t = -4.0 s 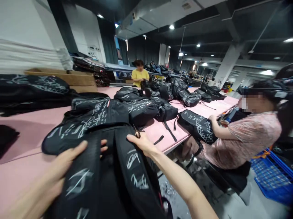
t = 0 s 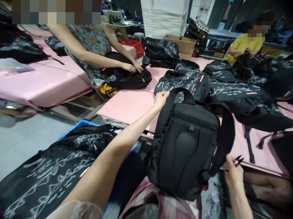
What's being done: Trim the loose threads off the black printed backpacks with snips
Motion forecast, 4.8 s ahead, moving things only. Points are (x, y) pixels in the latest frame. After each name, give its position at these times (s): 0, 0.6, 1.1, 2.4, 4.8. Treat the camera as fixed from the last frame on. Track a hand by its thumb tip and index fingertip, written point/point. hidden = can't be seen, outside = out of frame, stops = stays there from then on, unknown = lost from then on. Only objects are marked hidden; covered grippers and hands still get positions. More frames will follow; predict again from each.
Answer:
black printed backpack: (185, 149) (181, 156) (181, 156) (186, 154) (187, 153)
small black thread snips: (219, 145) (205, 135) (207, 157) (222, 145) hidden
left hand: (167, 94)/(170, 97) (195, 125)/(190, 126) (193, 126)/(188, 129) (187, 127)/(187, 129) (179, 171)/(184, 165)

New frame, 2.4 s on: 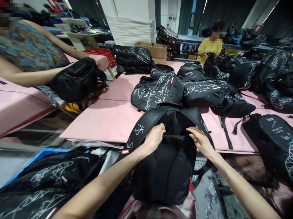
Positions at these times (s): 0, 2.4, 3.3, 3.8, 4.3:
black printed backpack: (165, 158) (164, 157) (171, 159) (172, 161) (166, 162)
left hand: (164, 129)/(164, 132) (154, 179)/(161, 171) (171, 167)/(173, 172) (174, 170)/(170, 173) (164, 164)/(161, 170)
right hand: (190, 135)/(184, 132) (174, 169)/(174, 169) (185, 171)/(185, 174) (192, 174)/(187, 165) (180, 173)/(176, 172)

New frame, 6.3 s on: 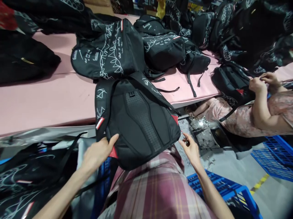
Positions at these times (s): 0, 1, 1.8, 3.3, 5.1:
small black thread snips: (186, 141) (173, 148) (174, 147) (179, 139) (184, 123)
left hand: (118, 136)/(110, 144) (168, 142)/(167, 146) (170, 141)/(168, 145) (162, 138)/(160, 142) (121, 130)/(119, 126)
right hand: (179, 141)/(182, 135) (175, 149)/(174, 148) (175, 149)/(173, 147) (176, 139)/(178, 137) (179, 122)/(176, 124)

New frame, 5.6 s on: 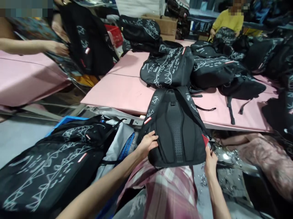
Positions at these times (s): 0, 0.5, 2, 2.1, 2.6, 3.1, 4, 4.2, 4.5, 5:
black printed backpack: (176, 129) (173, 127) (170, 127) (170, 127) (171, 126) (166, 121) (166, 122) (164, 121) (170, 126) (171, 122)
small black thread snips: hidden hidden (155, 120) (155, 120) (167, 120) (167, 115) (161, 113) (176, 101) (181, 105) (168, 95)
left hand: (159, 138)/(158, 132) (162, 140)/(160, 144) (151, 120)/(153, 123) (150, 120)/(152, 123) (144, 122)/(144, 116) (152, 115)/(155, 113) (153, 116)/(155, 113) (136, 97)/(136, 95) (142, 88)/(141, 87) (152, 100)/(155, 97)

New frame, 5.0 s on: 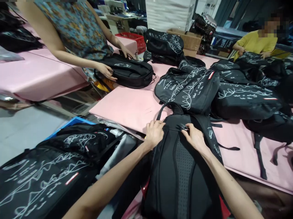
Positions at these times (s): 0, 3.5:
black printed backpack: (183, 170) (188, 157)
small black thread snips: (184, 128) (239, 121)
left hand: (164, 130)/(167, 126) (167, 103)/(165, 106)
right hand: (183, 131)/(185, 125) (232, 121)/(230, 122)

